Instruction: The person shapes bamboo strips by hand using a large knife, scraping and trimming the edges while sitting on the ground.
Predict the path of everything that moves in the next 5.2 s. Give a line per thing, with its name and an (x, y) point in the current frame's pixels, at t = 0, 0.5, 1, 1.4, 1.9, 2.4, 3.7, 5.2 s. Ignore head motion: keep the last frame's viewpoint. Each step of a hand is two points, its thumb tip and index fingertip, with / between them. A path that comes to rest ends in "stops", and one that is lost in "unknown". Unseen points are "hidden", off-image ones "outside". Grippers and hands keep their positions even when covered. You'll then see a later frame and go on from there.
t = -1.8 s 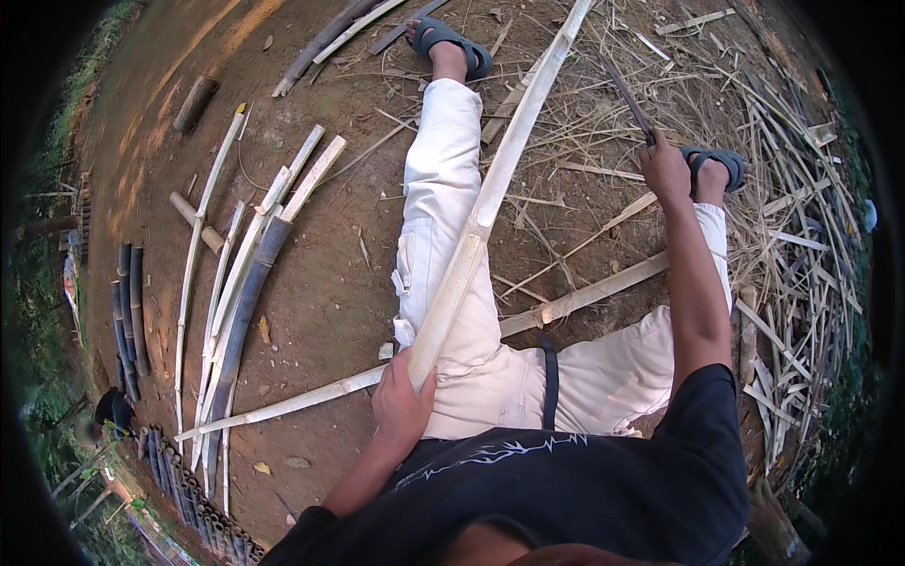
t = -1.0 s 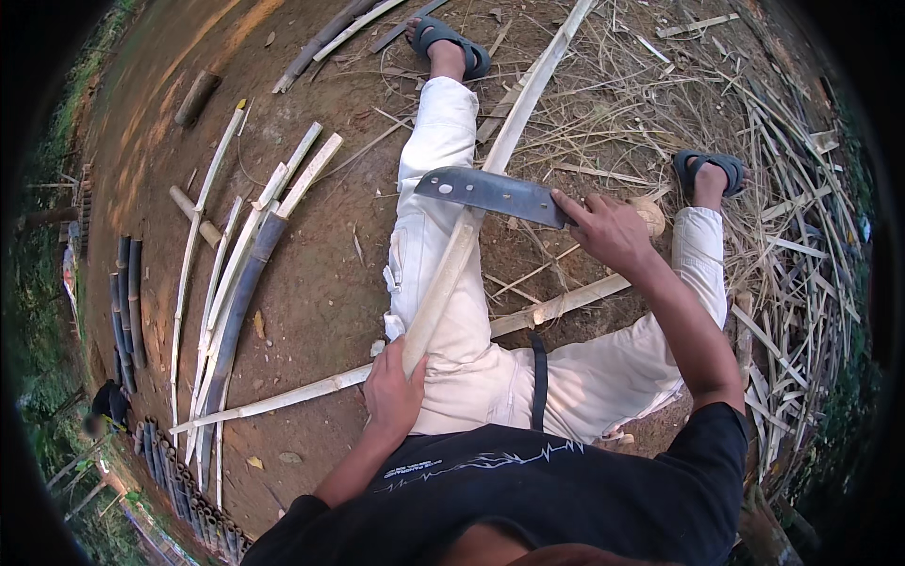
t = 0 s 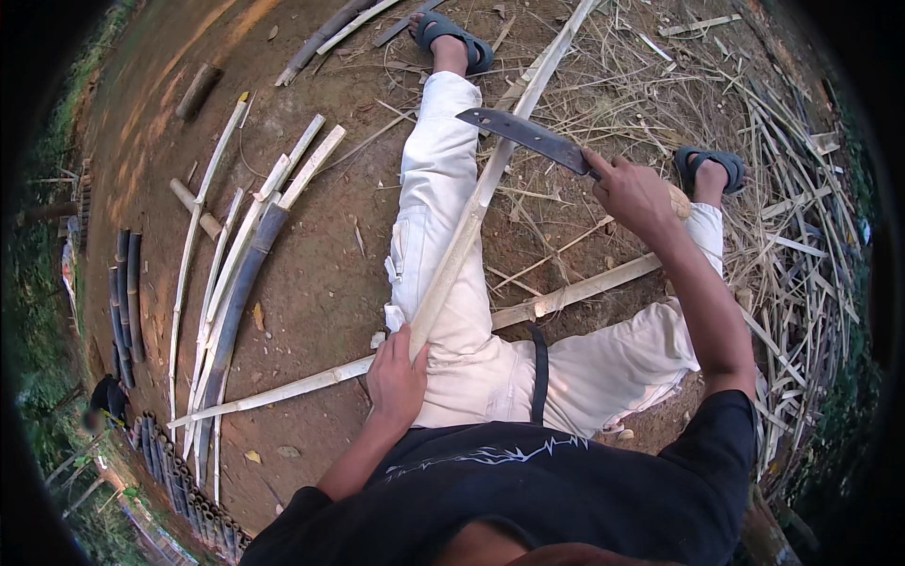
large knife with wooden handle: (566, 153) (521, 207) (580, 145) (593, 111) (604, 199) (592, 206) (590, 203) (597, 215)
long bamboo strip with dark outer skin: (477, 208) (466, 231) (478, 201) (484, 197) (481, 189) (485, 159) (493, 164) (557, 104)
left hand: (428, 352)/(406, 330) (425, 350)/(407, 328) (428, 351)/(404, 324) (427, 372)/(403, 342) (423, 365)/(392, 339) (512, 97)/(493, 91) (486, 188)/(493, 191) (350, 365)/(313, 318)
right hand: (601, 184)/(588, 151) (571, 220)/(547, 190) (609, 187)/(606, 152) (610, 148)/(611, 130) (600, 233)/(614, 218) (582, 240)/(606, 219) (578, 231)/(603, 213) (519, 93)/(530, 103)

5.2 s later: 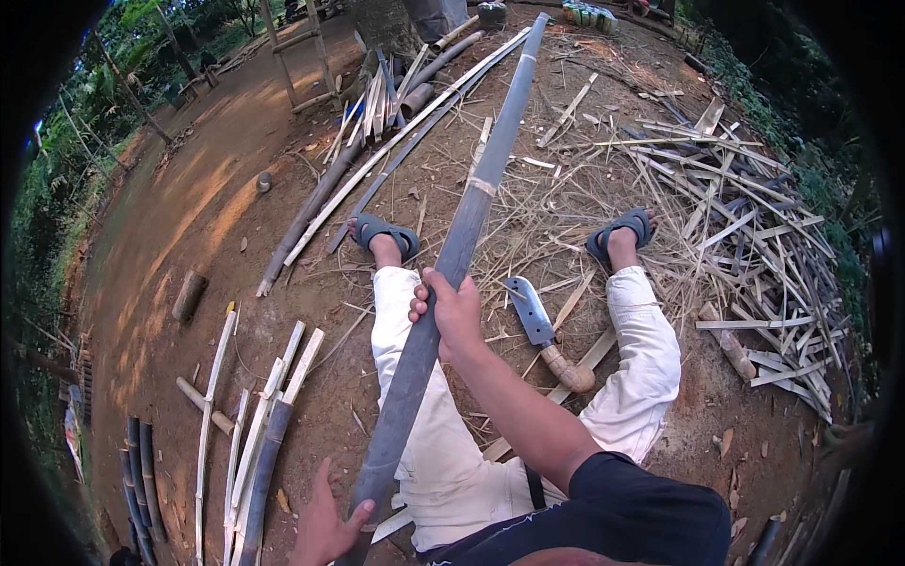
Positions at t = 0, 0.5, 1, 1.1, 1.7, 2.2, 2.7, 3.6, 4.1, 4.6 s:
long bamboo strip with dark outer skin: (452, 269) (423, 313) (429, 305) (434, 299) (456, 295) (445, 314) (436, 302) (441, 265) (391, 132) (390, 151)
left hand: (367, 499)/(331, 472) (352, 554)/(300, 532) outside outside (409, 531)/(381, 523) (407, 542)/(374, 535) outside/(368, 563) (377, 523)/(360, 512) (319, 238)/(306, 219) (432, 336)/(419, 323)
right hand: (425, 273)/(437, 276) (421, 267)/(434, 270) (437, 226)/(446, 227) (438, 220)/(448, 221) (453, 288)/(445, 304) (422, 341)/(420, 352) (407, 332)/(409, 348) (409, 310)/(414, 312) (422, 181)/(440, 181) (525, 360)/(522, 359)

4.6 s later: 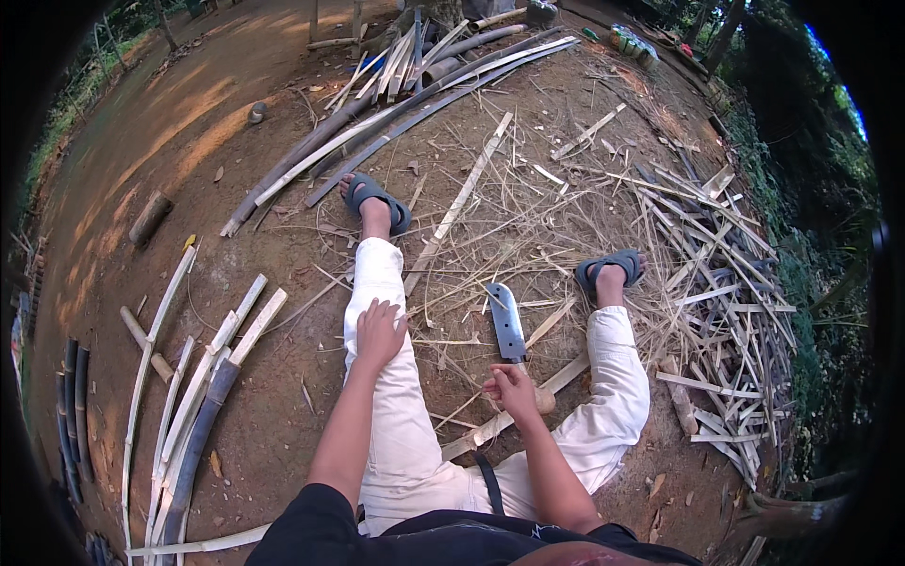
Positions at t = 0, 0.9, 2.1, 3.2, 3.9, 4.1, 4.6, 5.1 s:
wide bamboo strip with dark outer skin: (191, 446) (191, 446) hidden (203, 478) (185, 482) (202, 490) (207, 467) (207, 467)
long pale bamboo strip: (192, 399) (192, 399) (192, 399) (192, 399) (192, 399) (192, 399) (192, 399) (185, 418)
left hand: (407, 325)/(395, 307) (306, 391)/(314, 395) (319, 500)/(323, 522) (251, 392)/(248, 385) (236, 387)/(216, 371) (263, 403)/(245, 388) (261, 363)/(242, 373) (261, 339)/(257, 335)
right hand: (496, 370)/(492, 368) (495, 386)/(500, 383) (471, 436)/(467, 425) (495, 403)/(499, 402) (497, 392)/(498, 394) (496, 394)/(498, 397) (499, 401)/(500, 403) (499, 404)/(502, 407)

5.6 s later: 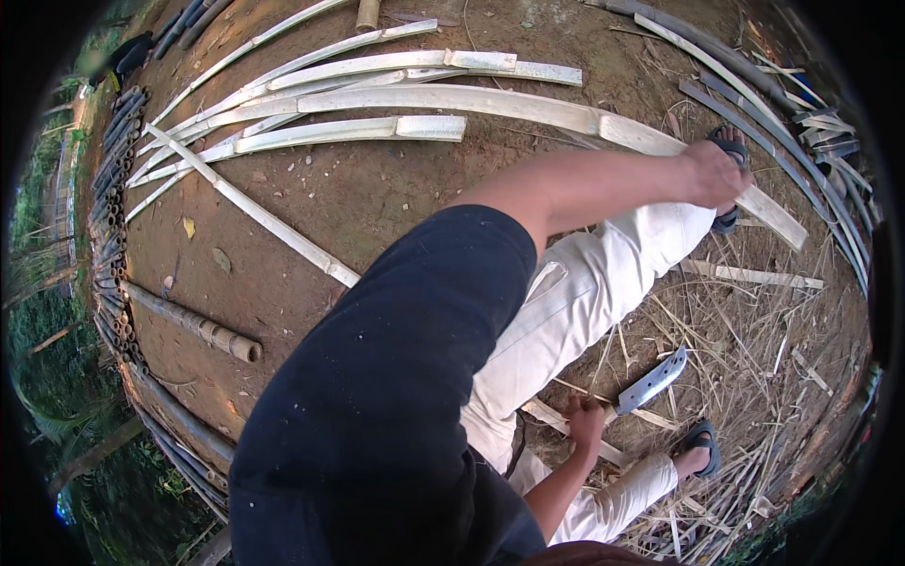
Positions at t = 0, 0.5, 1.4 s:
long pale bamboo strip: (452, 98) (422, 255) (595, 333)
left hand: (727, 189)/(727, 177) (722, 457)/(768, 418) (454, 297)/(434, 257)
right hand: (575, 397)/(576, 402) (666, 377)/(663, 367) (731, 470)/(721, 457)

